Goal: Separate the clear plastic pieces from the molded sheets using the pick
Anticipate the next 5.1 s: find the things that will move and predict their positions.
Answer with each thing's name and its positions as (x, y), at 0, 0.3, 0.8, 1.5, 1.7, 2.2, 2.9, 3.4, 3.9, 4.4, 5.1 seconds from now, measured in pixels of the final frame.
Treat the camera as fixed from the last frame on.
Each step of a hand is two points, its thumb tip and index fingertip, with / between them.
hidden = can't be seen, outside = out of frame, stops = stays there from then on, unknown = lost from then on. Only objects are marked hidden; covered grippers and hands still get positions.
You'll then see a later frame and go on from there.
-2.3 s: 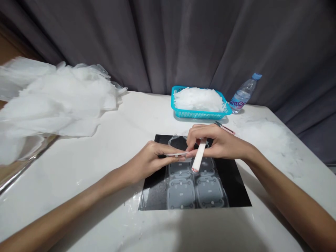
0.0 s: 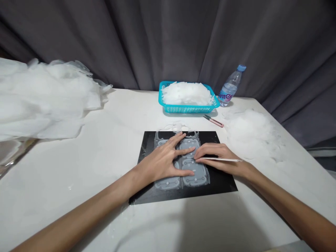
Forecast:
white flat pick: (219, 160) (219, 162) (227, 157) (218, 170) (217, 168) (216, 151) (238, 152) (203, 166) (196, 174) (197, 174) (199, 176)
clear molded plastic sheet: (182, 162) (182, 162) (181, 161) (182, 160) (182, 159) (182, 159) (182, 159) (181, 160) (179, 165) (180, 166) (183, 170)
left hand: (194, 176)/(194, 147) (194, 176)/(194, 148) (193, 175)/(194, 148) (193, 166)/(194, 147) (194, 164)/(193, 139) (194, 165)/(188, 133) (195, 164)/(187, 137) (185, 150)/(175, 138) (185, 157)/(168, 154) (184, 154)/(182, 149) (188, 163)/(185, 151)
right hand: (200, 161)/(196, 162) (200, 162)/(194, 163) (207, 159)/(202, 161) (200, 162)/(193, 158) (197, 160)/(190, 156) (197, 149)/(191, 149) (213, 141)/(204, 143) (198, 155)/(196, 148) (190, 157)/(188, 155) (188, 162)/(188, 153) (192, 157)/(192, 157)

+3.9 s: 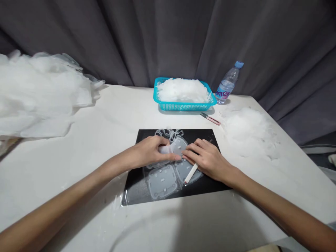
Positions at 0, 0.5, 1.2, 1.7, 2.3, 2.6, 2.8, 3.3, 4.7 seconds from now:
white flat pick: (191, 174) (192, 173) (194, 176) (191, 172) (192, 173) (192, 175) (192, 174) (193, 182) (188, 178)
clear molded plastic sheet: (173, 165) (175, 166) (178, 170) (180, 172) (179, 166) (177, 162) (178, 163) (178, 163) (178, 168)
clear square plastic piece: (179, 147) (180, 146) (183, 149) (184, 149) (183, 146) (181, 142) (185, 143) (189, 143) (186, 151)
left hand: (180, 157)/(163, 153) (178, 154)/(177, 148) (183, 163)/(181, 150) (182, 166)/(182, 150) (185, 159)/(181, 153) (183, 153)/(179, 149) (186, 154)/(179, 150) (188, 149)/(180, 152) (185, 146)/(181, 156)
right hand: (185, 156)/(184, 154) (183, 161)/(184, 152) (187, 157)/(188, 156) (186, 154)/(190, 155) (188, 155)/(191, 161) (185, 158)/(184, 156) (185, 157)/(186, 160) (188, 161)/(190, 166) (184, 162)/(185, 158)

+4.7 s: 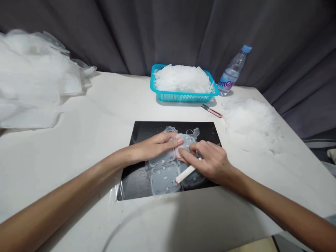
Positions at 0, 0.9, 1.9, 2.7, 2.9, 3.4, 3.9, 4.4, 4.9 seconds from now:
white flat pick: (186, 173) (221, 119) (224, 123) (205, 144) (194, 149) (200, 134) (203, 165) (206, 171) (203, 164)
clear molded plastic sheet: (176, 162) (181, 153) (181, 152) (177, 158) (178, 162) (182, 148) (180, 161) stops
clear square plastic piece: (185, 145) (201, 128) (209, 130) (178, 156) (179, 158) (183, 157) (177, 147) (179, 149) (177, 152)
left hand: (184, 140)/(180, 150) (181, 157)/(177, 152) (171, 142)/(163, 148) (186, 145)/(187, 138) (187, 149)/(184, 142) (184, 155)/(185, 160) (182, 145)/(180, 139) (183, 151)/(184, 149) (182, 152)/(183, 144)
right hand: (183, 156)/(184, 152) (211, 117)/(211, 123) (212, 121)/(213, 126) (192, 139)/(192, 142) (185, 144)/(187, 147) (196, 128)/(198, 133) (190, 150)/(192, 148) (193, 151)/(192, 150) (191, 151)/(190, 152)

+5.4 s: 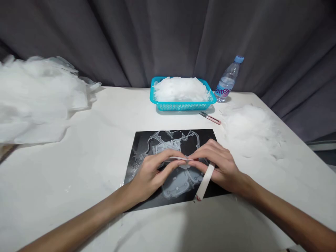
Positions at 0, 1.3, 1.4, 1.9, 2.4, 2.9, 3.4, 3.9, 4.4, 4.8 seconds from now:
white flat pick: (205, 181) (198, 142) stops
pink-handled snips: (211, 118) (206, 117) (206, 118) (194, 154) (193, 160) (191, 161) (190, 161) (193, 158) (191, 161) (192, 156)
right hand: (191, 163)/(190, 162) (206, 117)/(206, 120) (209, 116)/(207, 119) (198, 159)/(190, 154) (197, 161)/(187, 157) (197, 162)/(185, 157) (197, 162)/(185, 156) (199, 158)/(187, 154) (196, 161)/(185, 155) (198, 156)/(186, 153)

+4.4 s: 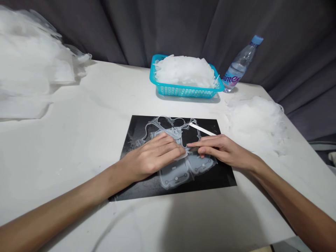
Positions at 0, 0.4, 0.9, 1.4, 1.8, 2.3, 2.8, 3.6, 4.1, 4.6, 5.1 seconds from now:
pink-handled snips: (195, 150) (197, 145) (199, 146) (196, 150) (194, 150) (194, 150) (195, 150) (195, 150) (200, 144) (201, 147) (210, 128)
right hand: (198, 151)/(185, 144) (200, 146)/(187, 141) (202, 149)/(189, 146) (198, 151)/(186, 147) (198, 151)/(185, 148) (198, 149)/(187, 150) (198, 151)/(185, 148) (198, 151)/(186, 150) (202, 142)/(191, 143) (188, 155)/(188, 152) (201, 129)/(201, 129)

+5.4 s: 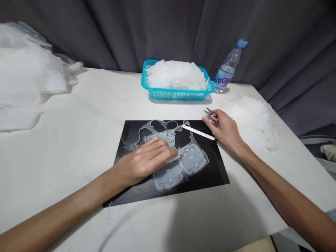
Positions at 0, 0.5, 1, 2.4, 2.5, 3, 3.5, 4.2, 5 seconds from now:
clear square plastic piece: (173, 157) (167, 154) (165, 152) (172, 154) (172, 155) (176, 153) (180, 150) stops
left hand: (168, 159)/(180, 157) (171, 157)/(175, 154) (172, 158)/(168, 153) (173, 155)/(173, 156) (173, 156)/(172, 156) (171, 156)/(173, 155) (168, 150)/(176, 149) (174, 153)/(176, 152) (171, 153)/(173, 151)
right hand: (206, 118)/(209, 119) (207, 117)/(207, 118) (179, 157)/(175, 155) (186, 155)/(184, 158) (186, 154)/(186, 158) (185, 157)/(190, 158) (192, 154)/(192, 156) (190, 152)/(187, 150) (185, 154)/(179, 146)

